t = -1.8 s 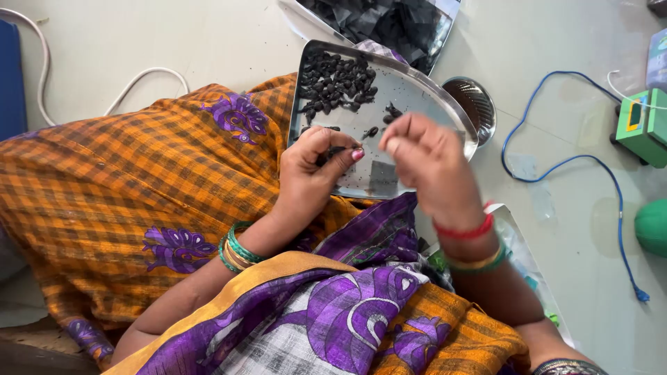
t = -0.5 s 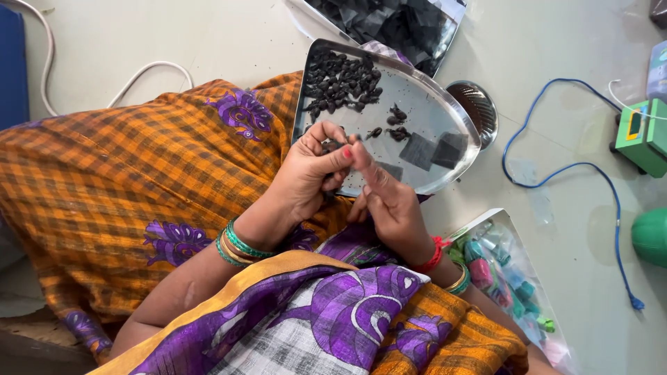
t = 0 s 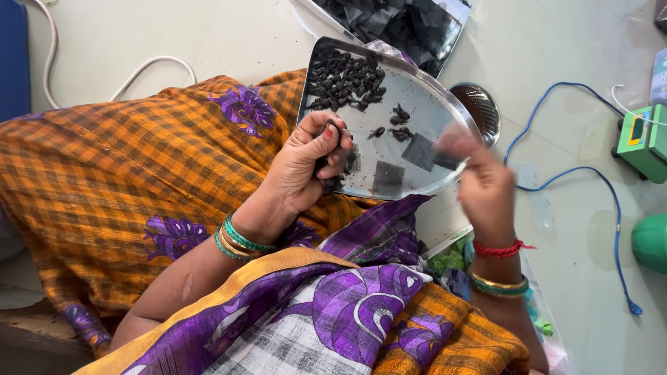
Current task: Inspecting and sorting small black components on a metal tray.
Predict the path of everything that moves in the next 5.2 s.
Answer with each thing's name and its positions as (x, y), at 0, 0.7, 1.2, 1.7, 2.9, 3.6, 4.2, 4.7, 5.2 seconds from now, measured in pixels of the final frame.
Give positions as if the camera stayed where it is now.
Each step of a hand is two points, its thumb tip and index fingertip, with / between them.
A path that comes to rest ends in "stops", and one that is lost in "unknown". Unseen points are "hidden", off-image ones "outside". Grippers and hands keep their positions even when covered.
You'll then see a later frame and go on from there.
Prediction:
strung bunch of black fabric buds: (333, 154) (336, 153) (333, 153) (334, 150) (322, 165) (326, 161) (328, 156) (336, 153) (341, 152)
small black fabric bud: (397, 121) (397, 121) (397, 121) (397, 121) (391, 120) (355, 165) hidden hidden hidden
left hand: (329, 128)/(334, 124) (344, 141)/(351, 128) (336, 135)/(338, 131) (353, 147)/(346, 141) (337, 135)/(339, 137) (352, 152)/(352, 154) (359, 158)/(357, 158) (358, 155)/(357, 149) (357, 146)/(360, 144)
right hand: (476, 166)/(476, 120) (372, 189)/(353, 157) (444, 207)/(413, 198) (366, 189)/(370, 130) (395, 123)/(395, 115) (365, 166)/(362, 161) (393, 167)/(388, 168) (380, 145)/(376, 147) (361, 183)/(356, 183)

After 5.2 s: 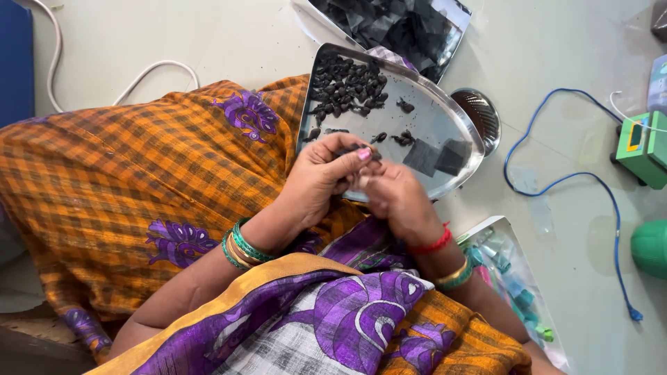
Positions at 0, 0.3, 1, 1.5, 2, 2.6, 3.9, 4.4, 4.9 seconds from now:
strung bunch of black fabric buds: (346, 158) (343, 171) (336, 159) (333, 163) (341, 162) (335, 162) stops
left hand: (362, 153)/(365, 150) (375, 177)/(375, 178) (357, 155)/(352, 147) (345, 140)/(348, 134) (365, 168)/(360, 159) (347, 148)/(350, 144) (359, 160)/(354, 155) (351, 164)/(349, 160) (347, 149)/(347, 151)
right hand: (365, 189)/(360, 189) (437, 140)/(434, 137) (387, 200)/(368, 157) (483, 172)/(469, 149) (379, 200)/(382, 145) (479, 190)/(455, 157) (515, 201)/(517, 196) (517, 204)/(504, 187) (405, 111)/(410, 103)

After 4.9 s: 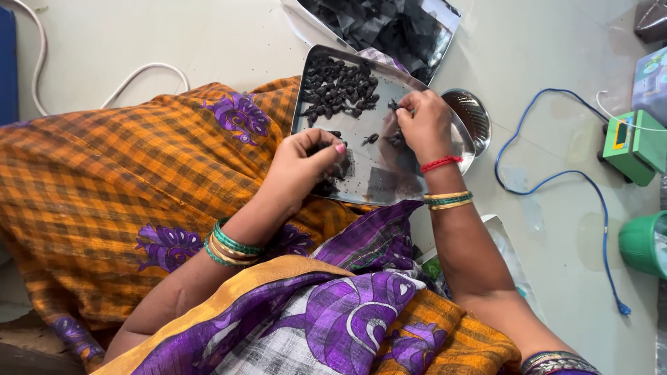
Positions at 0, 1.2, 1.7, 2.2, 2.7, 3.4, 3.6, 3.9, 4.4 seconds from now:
strung bunch of black fabric buds: (329, 167) (330, 156) (335, 159) (342, 170) (336, 165) (330, 162) (325, 166) (329, 161) (331, 163)
small black fabric bud: (394, 106) (363, 149) (367, 153) hidden hidden hidden hidden hidden hidden
left hand: (342, 148)/(342, 150) (354, 153)/(352, 148) (363, 158)/(359, 154) (366, 176)/(368, 171) (357, 167)/(350, 157) (342, 149)/(346, 146) (332, 140)/(333, 136) (345, 156)/(340, 147) (340, 150)/(342, 141)
right hand: (398, 111)/(403, 102) (380, 190)/(372, 191) (385, 167)/(379, 173) (390, 162)/(385, 164) (417, 226)/(418, 202) (416, 198)/(418, 192) (478, 170)/(511, 125) (423, 196)/(443, 142) (367, 193)/(344, 170)

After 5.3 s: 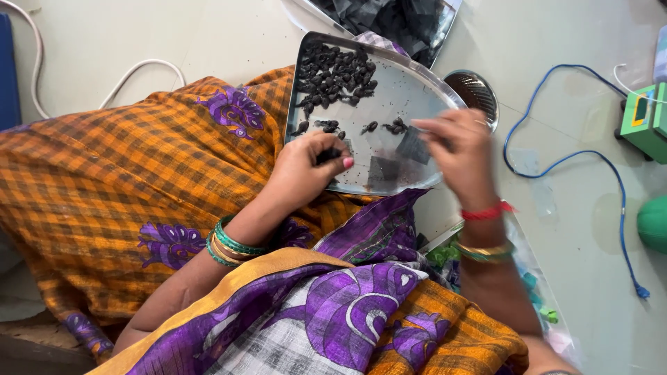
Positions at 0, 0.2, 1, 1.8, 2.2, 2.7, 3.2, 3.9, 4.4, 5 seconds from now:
small black fabric bud: (370, 127) (366, 125) (356, 158) (367, 157) (355, 137) hidden hidden hidden hidden hidden
left hand: (351, 162)/(344, 156) (342, 146)/(341, 148) (349, 151)/(348, 147) (355, 154)/(353, 150) (347, 140)/(344, 135) (361, 161)/(360, 158) (354, 165)/(346, 155) (336, 139)/(334, 133) (356, 163)/(352, 156) (343, 149)/(344, 141)
right hand: (425, 137)/(418, 123) (371, 130)/(364, 119) (371, 152)/(369, 152) (356, 154)/(353, 161) (359, 170)/(354, 174) (414, 140)/(409, 135) (378, 178)/(385, 114) (463, 151)/(473, 103) (367, 188)/(381, 111) (396, 196)/(380, 165)

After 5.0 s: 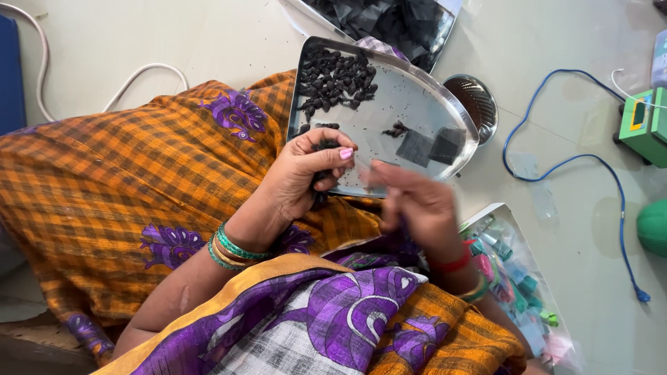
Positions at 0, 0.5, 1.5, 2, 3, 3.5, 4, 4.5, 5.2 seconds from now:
strung bunch of black fabric buds: (323, 165) (321, 156) (326, 164) (325, 155) (335, 155) (330, 156) (334, 157) (334, 154) (329, 157)
small black fabric bud: (400, 127) (400, 127) (358, 166) hidden hidden hidden hidden hidden hidden
left hand: (344, 151)/(345, 144) (340, 152)/(338, 147) (353, 167)/(356, 163) (348, 153)/(348, 151) (354, 157)/(358, 153) (349, 158)/(347, 146) (356, 162)/(354, 154) (347, 153)/(352, 141) (345, 155)/(339, 143)
right hand: (396, 198)/(381, 167) (458, 146)/(451, 130) (368, 165)/(367, 154) (396, 156)/(389, 157) (364, 154)/(359, 153) (429, 173)/(412, 160) (365, 196)/(374, 124) (375, 190)/(353, 171) (408, 217)/(388, 224)

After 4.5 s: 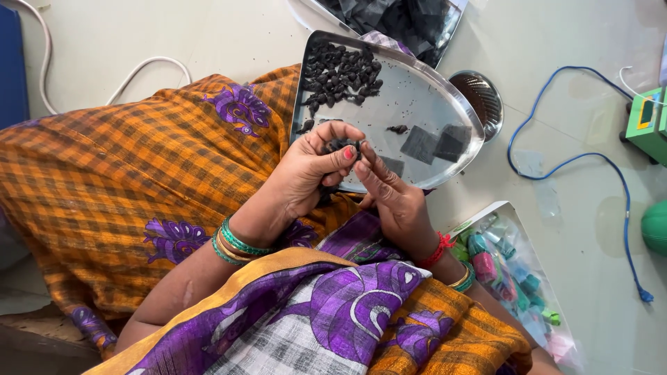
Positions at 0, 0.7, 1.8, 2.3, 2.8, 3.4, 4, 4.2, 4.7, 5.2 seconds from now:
strung bunch of black fabric buds: (338, 150) (333, 153) (325, 169) (333, 156) (321, 164) (327, 156) (318, 156) (315, 152) (328, 149) (334, 154)
small black fabric bud: (398, 129) (398, 129) (398, 129) (398, 129) (392, 126) (359, 141) hidden hidden hidden hidden
left hand: (351, 148)/(356, 136) (349, 151)/(343, 139) (344, 147)/(344, 141) (355, 158)/(352, 153) (342, 138)/(341, 139) (351, 150)/(355, 141) (344, 142)/(339, 140) (336, 131)/(336, 132) (349, 144)/(349, 141) (355, 156)/(358, 153)
right hand: (378, 186)/(356, 167) (411, 214)/(391, 221) (378, 186)/(355, 156) (494, 178)/(477, 169) (396, 128)/(398, 122) (372, 144)/(375, 136) (403, 142)/(396, 145) (391, 157)/(382, 157) (363, 146)/(359, 151) (368, 162)/(360, 158)

